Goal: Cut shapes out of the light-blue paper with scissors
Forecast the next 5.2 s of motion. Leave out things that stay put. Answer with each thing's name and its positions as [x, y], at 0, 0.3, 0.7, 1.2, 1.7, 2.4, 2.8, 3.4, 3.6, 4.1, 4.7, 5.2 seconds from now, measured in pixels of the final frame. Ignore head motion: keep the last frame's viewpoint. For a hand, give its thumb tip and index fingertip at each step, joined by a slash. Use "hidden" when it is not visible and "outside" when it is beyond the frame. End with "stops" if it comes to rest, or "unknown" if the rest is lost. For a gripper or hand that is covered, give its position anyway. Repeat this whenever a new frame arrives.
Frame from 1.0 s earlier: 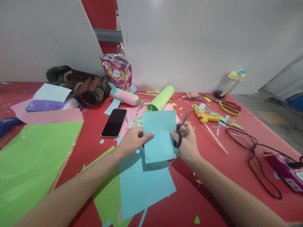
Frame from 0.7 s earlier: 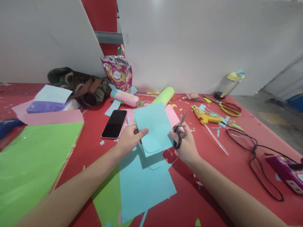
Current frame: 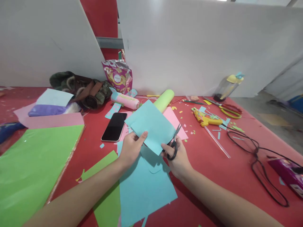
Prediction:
light-blue paper square: [151, 125] [152, 126] [153, 125] [152, 127] [146, 121] [143, 116] [146, 118] stops
black-handled scissors: [173, 142] [174, 141] [174, 140] [174, 141] [169, 144] [162, 156] [163, 153] stops
left hand: [148, 131]/[144, 142] [148, 132]/[146, 140] [148, 132]/[143, 140] [155, 142]/[155, 139] [148, 134]/[149, 130] [148, 133]/[147, 125] [149, 135]/[149, 127] [148, 136]/[148, 129] [149, 136]/[149, 128] [149, 137]/[148, 128] [150, 138]/[150, 130] [150, 138]/[150, 131]
right hand: [162, 143]/[170, 138] [163, 142]/[172, 137] [163, 141]/[172, 138] [162, 141]/[171, 138] [160, 144]/[167, 139] [165, 161]/[156, 148] [166, 156]/[157, 147] [165, 154]/[156, 149] [165, 154]/[156, 149] [162, 154]/[156, 150] [165, 154]/[157, 150] [163, 153]/[157, 151]

